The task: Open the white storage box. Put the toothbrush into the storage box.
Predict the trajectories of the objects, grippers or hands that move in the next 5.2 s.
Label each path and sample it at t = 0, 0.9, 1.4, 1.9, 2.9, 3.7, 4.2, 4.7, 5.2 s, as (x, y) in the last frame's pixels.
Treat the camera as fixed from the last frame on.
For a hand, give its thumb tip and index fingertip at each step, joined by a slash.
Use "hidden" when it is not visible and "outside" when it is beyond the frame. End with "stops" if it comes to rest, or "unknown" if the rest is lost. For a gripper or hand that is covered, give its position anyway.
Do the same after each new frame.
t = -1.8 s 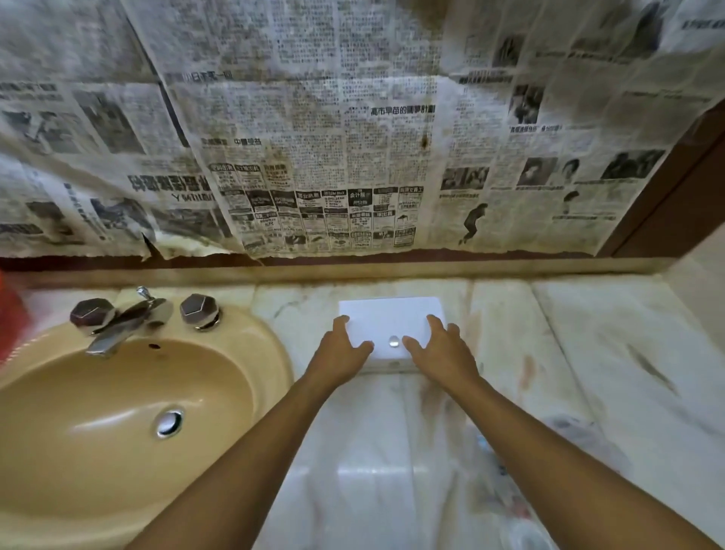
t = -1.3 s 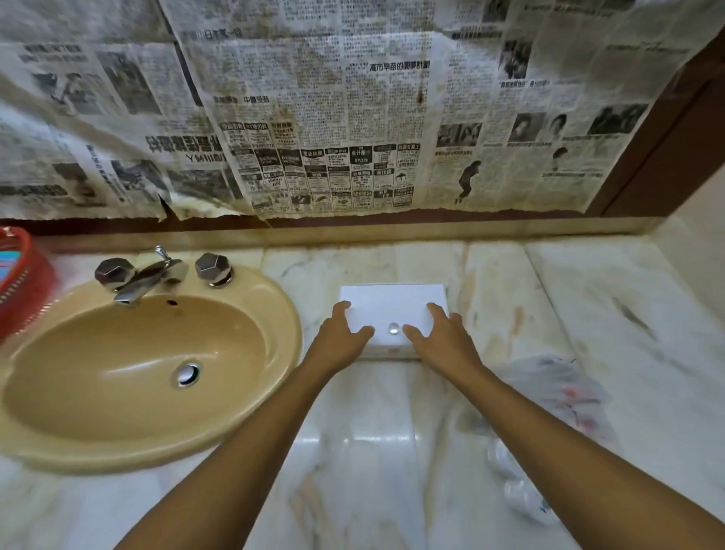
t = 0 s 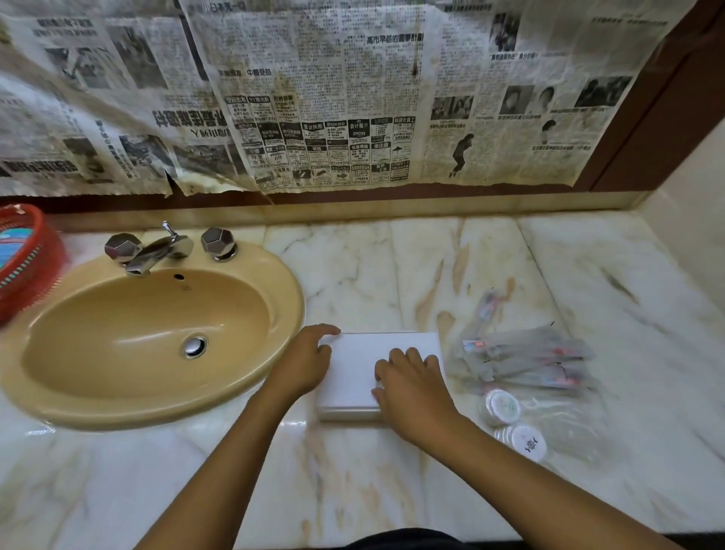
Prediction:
white storage box: (372, 374) (381, 357) stops
wrapped toothbrush: (481, 320) (481, 320) (470, 328) (469, 275) (348, 352) (390, 349) stops
wrapped toothbrush: (512, 341) (512, 341) (512, 341) (512, 341) (512, 341) (512, 341) (513, 336) (478, 294) (385, 250)
left hand: (320, 343)/(337, 329) (340, 314)/(340, 334) (338, 315)/(342, 312) (340, 315)/(346, 313) (322, 317)/(339, 319) (323, 315)/(338, 321) (325, 317)/(339, 324) (325, 317)/(339, 323) (324, 316)/(339, 332)
right hand: (376, 379)/(380, 372) (458, 264)/(456, 258) (476, 319)/(491, 297) (485, 274)/(474, 276) (376, 340)/(369, 342) (410, 311)/(412, 325) (484, 340)/(471, 325) (475, 281)/(472, 290) (401, 234)/(390, 226)

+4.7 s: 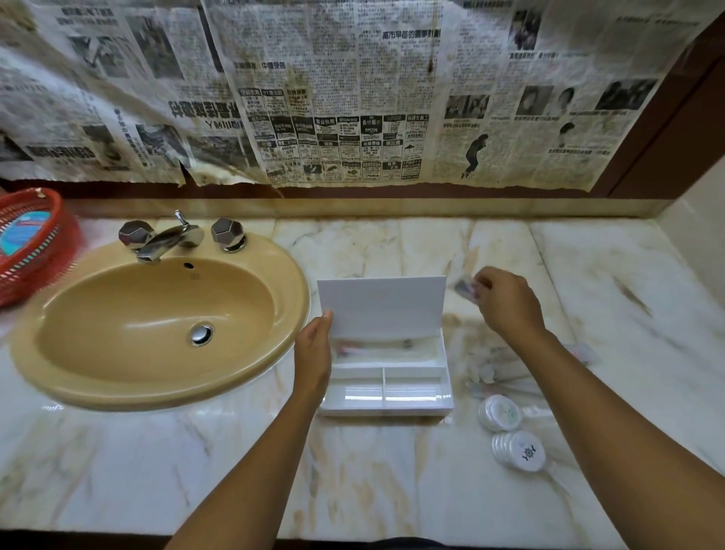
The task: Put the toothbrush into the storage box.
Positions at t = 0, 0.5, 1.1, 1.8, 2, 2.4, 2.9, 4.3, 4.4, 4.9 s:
wrapped toothbrush: (481, 297) (388, 249) (364, 356) (378, 360) (378, 360) (378, 360) (378, 360) hidden hidden hidden
wrapped toothbrush: (544, 354) (544, 354) (544, 354) (544, 354) (544, 354) (558, 353) (499, 268) (397, 351) (396, 352) (385, 354)
right hand: (481, 284)/(478, 293) (405, 233)/(395, 225) (361, 356)/(359, 355) (375, 336)/(366, 338) (458, 313)/(443, 322) (511, 351)/(492, 331) (496, 263)/(490, 264) (334, 355)/(341, 357) (336, 364)/(338, 364) (440, 335)/(428, 334)

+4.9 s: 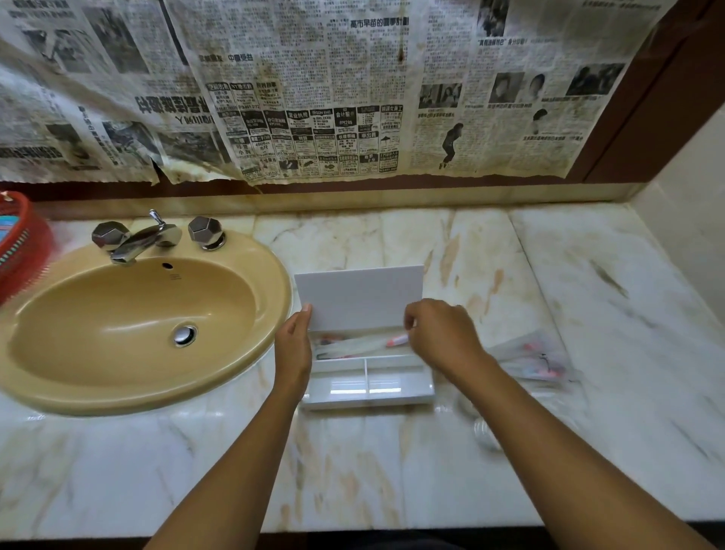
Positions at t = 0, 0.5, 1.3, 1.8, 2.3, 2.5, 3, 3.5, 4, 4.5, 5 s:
wrapped toothbrush: (515, 349) (521, 351) (323, 321) (317, 324) (359, 344) (360, 345) (354, 347) (366, 348) (366, 348) (366, 348) hidden
wrapped toothbrush: hidden hidden (506, 362) (506, 362) (506, 362) (506, 362) (506, 362) (519, 364) (497, 342) (357, 275) (360, 340)
right hand: (420, 325)/(408, 324) (475, 347)/(455, 328) (325, 307)/(317, 304) (332, 319)/(329, 318) (348, 353)/(344, 347) (322, 339)/(327, 340) (338, 341)/(335, 330) (471, 354)/(459, 336) (476, 327)/(463, 322) (364, 268)/(358, 268) (344, 346)/(333, 336)

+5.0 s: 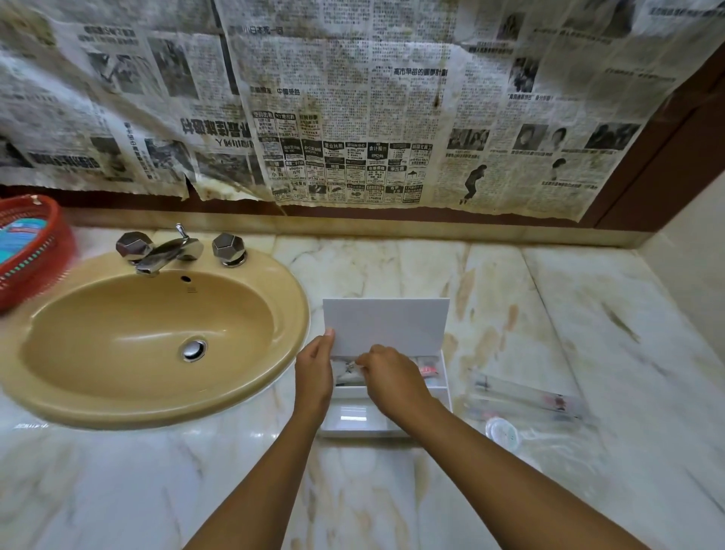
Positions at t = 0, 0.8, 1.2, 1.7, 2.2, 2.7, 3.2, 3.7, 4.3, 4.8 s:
wrapped toothbrush: (527, 396) (527, 396) (527, 396) (540, 398) (469, 337) (418, 309) (363, 358) (390, 369) (394, 366) (400, 366)
right hand: (365, 372)/(353, 361) (345, 382)/(346, 371) (461, 349)/(452, 355) (492, 376)/(477, 361) (470, 329)/(463, 333) (418, 265)/(415, 268) (361, 351)/(355, 354) (349, 367)/(348, 362) (346, 393)/(347, 377) (345, 403)/(335, 374)

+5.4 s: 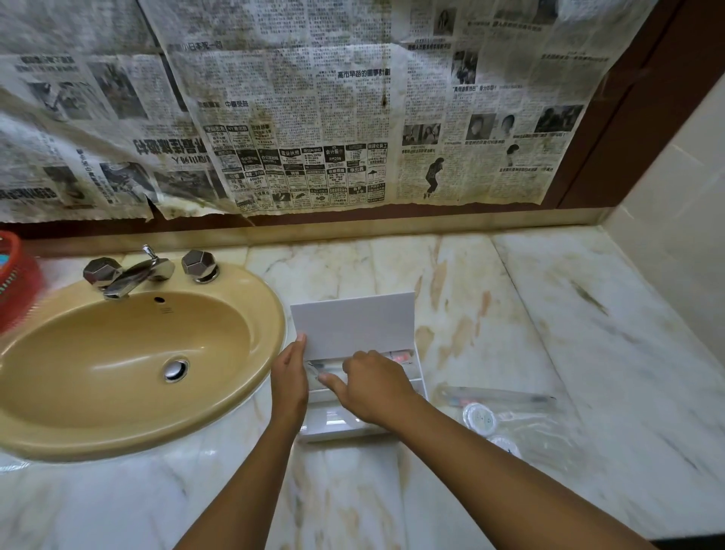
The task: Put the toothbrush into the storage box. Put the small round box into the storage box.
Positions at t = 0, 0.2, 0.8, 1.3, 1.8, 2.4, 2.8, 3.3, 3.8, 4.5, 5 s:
wrapped toothbrush: (497, 398) (497, 398) (498, 393) (416, 316) (338, 344) (367, 365) (365, 363) (365, 363) (356, 363) stops
right hand: (323, 370)/(348, 372) (378, 354)/(384, 361) (457, 380)/(455, 377) (425, 310)/(422, 310) (325, 333)/(324, 330) (321, 376)/(311, 361) (312, 399)/(320, 377) (321, 406)/(309, 373) (356, 380)/(374, 361) (451, 393)/(446, 368) (472, 401)/(457, 384)

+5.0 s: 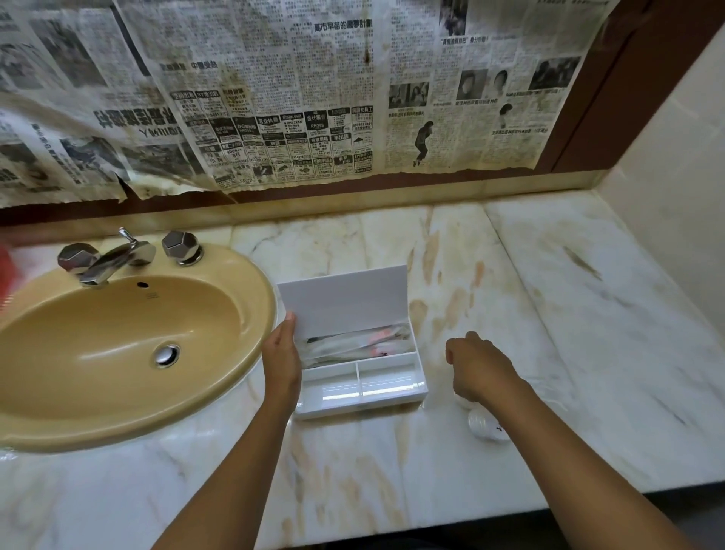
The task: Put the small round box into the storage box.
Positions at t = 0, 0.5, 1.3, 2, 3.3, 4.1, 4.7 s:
small round white box: (467, 391) (338, 374) (308, 381) (312, 398) (312, 398) hidden hidden
small round white box: hidden (470, 384) (470, 384) (470, 384) (326, 378) (308, 388) (315, 394)
right hand: (467, 371)/(452, 355) (326, 365)/(332, 355) (301, 385)/(308, 385) (365, 342)/(362, 342) (327, 377)/(327, 371) (303, 388)/(309, 392) (405, 339)/(402, 326)

